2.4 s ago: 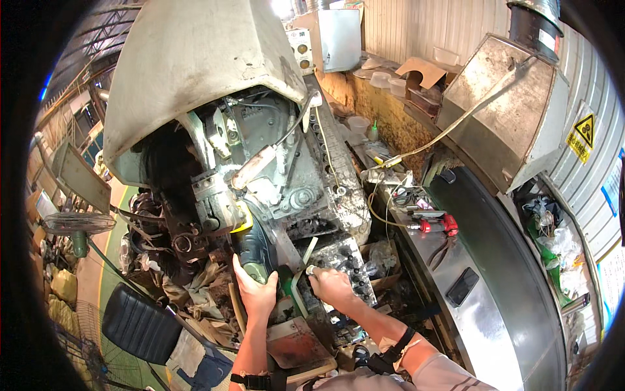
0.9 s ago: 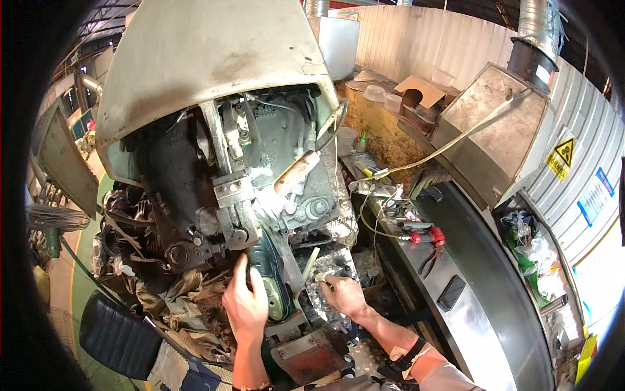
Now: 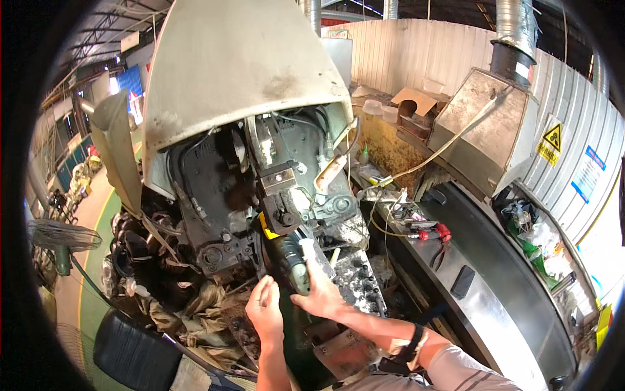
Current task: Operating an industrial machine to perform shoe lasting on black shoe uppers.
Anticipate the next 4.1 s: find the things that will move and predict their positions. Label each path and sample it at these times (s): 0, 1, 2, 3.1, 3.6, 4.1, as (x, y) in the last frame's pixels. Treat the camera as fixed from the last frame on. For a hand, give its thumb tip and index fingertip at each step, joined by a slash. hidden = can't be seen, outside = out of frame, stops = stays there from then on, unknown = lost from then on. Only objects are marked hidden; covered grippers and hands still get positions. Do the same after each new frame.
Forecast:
black leather shoe on a last: (291, 262) (458, 322) outside stops
black leather shoe upper: hidden (439, 196) (439, 196) (472, 270) (493, 280) (495, 318)
left hand: (272, 286)/(268, 277) (440, 296)/(437, 298) (495, 320)/(500, 312) (438, 218)/(442, 214) (435, 221)/(434, 210) (459, 233)/(466, 223)
right hand: (295, 300)/(311, 252) (477, 335)/(482, 325) (493, 306)/(481, 298) (481, 273)/(488, 282) (506, 289)/(508, 294) (502, 332)/(499, 338)

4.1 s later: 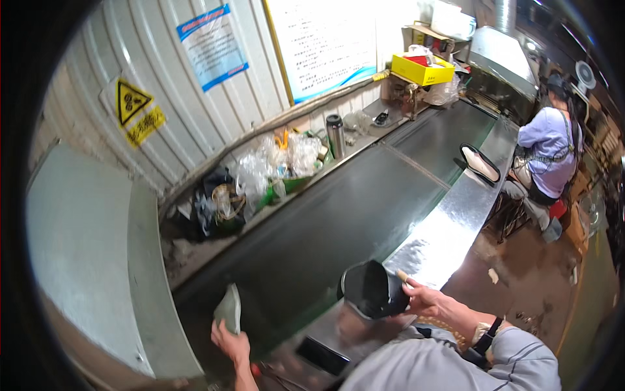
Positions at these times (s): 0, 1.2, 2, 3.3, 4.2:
black leather shoe upper: (373, 290) (370, 339) (347, 331) (384, 326) (378, 383)
green shoe last: (228, 309) (394, 314) hidden (414, 322) outside
left hand: (241, 333)/(226, 322) (384, 336)/(384, 332) (351, 333)/(366, 334) (344, 307)/(342, 316) outside
right hand: (403, 289)/(400, 276) (438, 351)/(417, 315) (400, 351)/(383, 306) (420, 334)/(411, 310) outside/(367, 387)

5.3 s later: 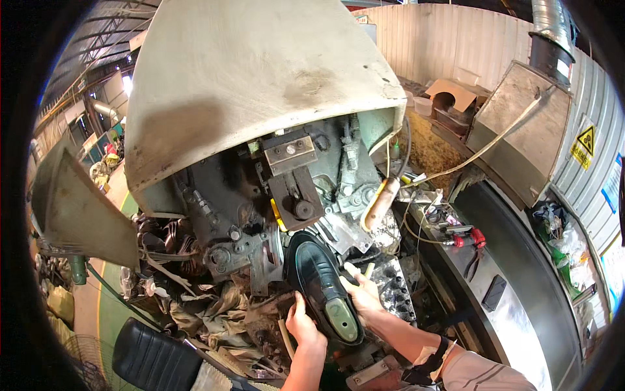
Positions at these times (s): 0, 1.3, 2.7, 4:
black leather shoe upper: (319, 282) (319, 287) (326, 299) (320, 283)
left hand: (295, 292)/(306, 294) (294, 295)/(304, 291) (292, 295)/(303, 289) (259, 345)/(253, 340)
right hand: (340, 279)/(346, 265) (339, 278)/(350, 266) (339, 275)/(345, 267) (373, 289)/(374, 276)

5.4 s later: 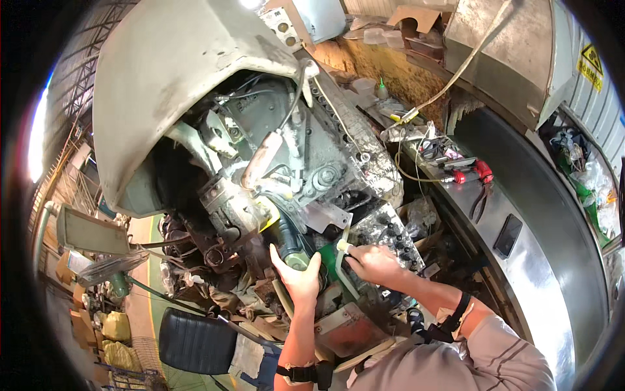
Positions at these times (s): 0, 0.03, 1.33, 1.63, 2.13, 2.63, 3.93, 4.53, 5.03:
black leather shoe upper: (290, 238) (290, 237) (288, 239) (288, 239) (288, 242) (289, 240) (395, 319) (581, 324) hidden
green shoe last: (297, 260) (297, 259) (295, 260) (294, 260) (296, 262) (301, 257) (424, 360) (581, 322) hidden
left hand: (316, 257)/(273, 245) (316, 256)/(273, 245) (314, 255)/(274, 245) (313, 255)/(273, 245) (314, 255)/(275, 246) (324, 245)/(283, 241) (377, 274)/(378, 251) (508, 282)/(503, 278) (470, 295)/(464, 290)
right hand: (350, 259)/(351, 251) (350, 259)/(351, 252) (350, 256)/(348, 249) (351, 255)/(348, 249) (351, 254)/(350, 249) (358, 247)/(358, 240) (413, 360)/(434, 328) (582, 335)/(578, 331) (522, 288)/(531, 278)

